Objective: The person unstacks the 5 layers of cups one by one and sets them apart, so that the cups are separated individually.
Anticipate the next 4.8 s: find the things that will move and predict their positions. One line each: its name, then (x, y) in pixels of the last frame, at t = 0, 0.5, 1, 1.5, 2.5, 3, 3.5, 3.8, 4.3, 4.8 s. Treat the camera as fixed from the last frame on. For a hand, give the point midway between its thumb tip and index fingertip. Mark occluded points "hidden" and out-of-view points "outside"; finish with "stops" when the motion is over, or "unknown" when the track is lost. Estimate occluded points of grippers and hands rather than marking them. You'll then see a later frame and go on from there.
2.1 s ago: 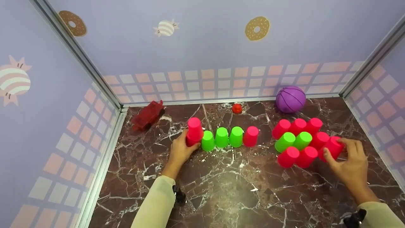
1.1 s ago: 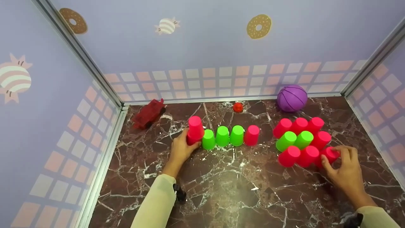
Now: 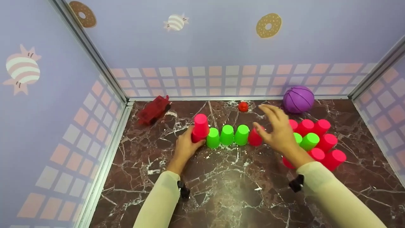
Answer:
pink plastic cup: (201, 125) (201, 125) (201, 125) (201, 125) (215, 123) (245, 128) (269, 139) (276, 149) (289, 169) (301, 175)
right hand: (254, 113) (214, 120) (200, 124) (197, 125) (212, 122) (241, 127) (266, 138) (272, 149) (285, 168) (297, 173)

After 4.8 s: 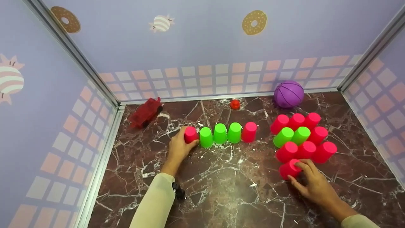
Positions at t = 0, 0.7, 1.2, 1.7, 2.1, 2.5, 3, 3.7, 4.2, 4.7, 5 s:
pink plastic cup: (249, 132) (249, 132) (249, 132) (248, 132) (248, 132) (248, 132) (248, 131) (258, 124) stops
right hand: (289, 167) (289, 155) (258, 124) (248, 125) (245, 128) (245, 128) (245, 128) (256, 119) (258, 117) (256, 115) (244, 118)

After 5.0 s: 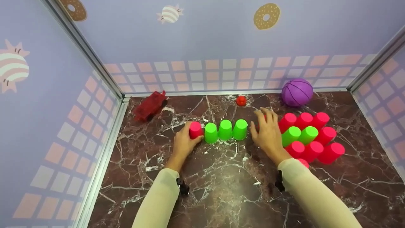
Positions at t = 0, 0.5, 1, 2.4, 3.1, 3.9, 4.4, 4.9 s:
green plastic cup: (240, 129) (240, 129) (240, 129) (267, 134) stops
right hand: (251, 115) (235, 127) (238, 127) (264, 128) (235, 113) (222, 124) stops

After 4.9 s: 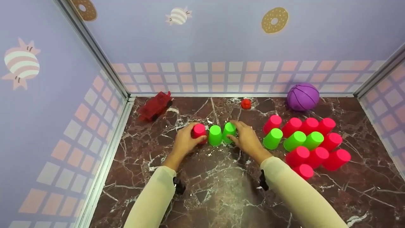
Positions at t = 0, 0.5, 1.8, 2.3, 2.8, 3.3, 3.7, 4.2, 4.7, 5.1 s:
green plastic cup: (229, 132) (233, 134) (280, 157) (279, 159) (274, 156) stops
green plastic cup: (215, 136) (215, 136) (215, 136) (215, 136) (215, 136) (214, 135) (214, 135) (220, 132) (250, 119) (251, 121)
right hand: (226, 126) (231, 128) (276, 149) (267, 138) (234, 129) (213, 132) (211, 133) (217, 128) (250, 112) (252, 114)

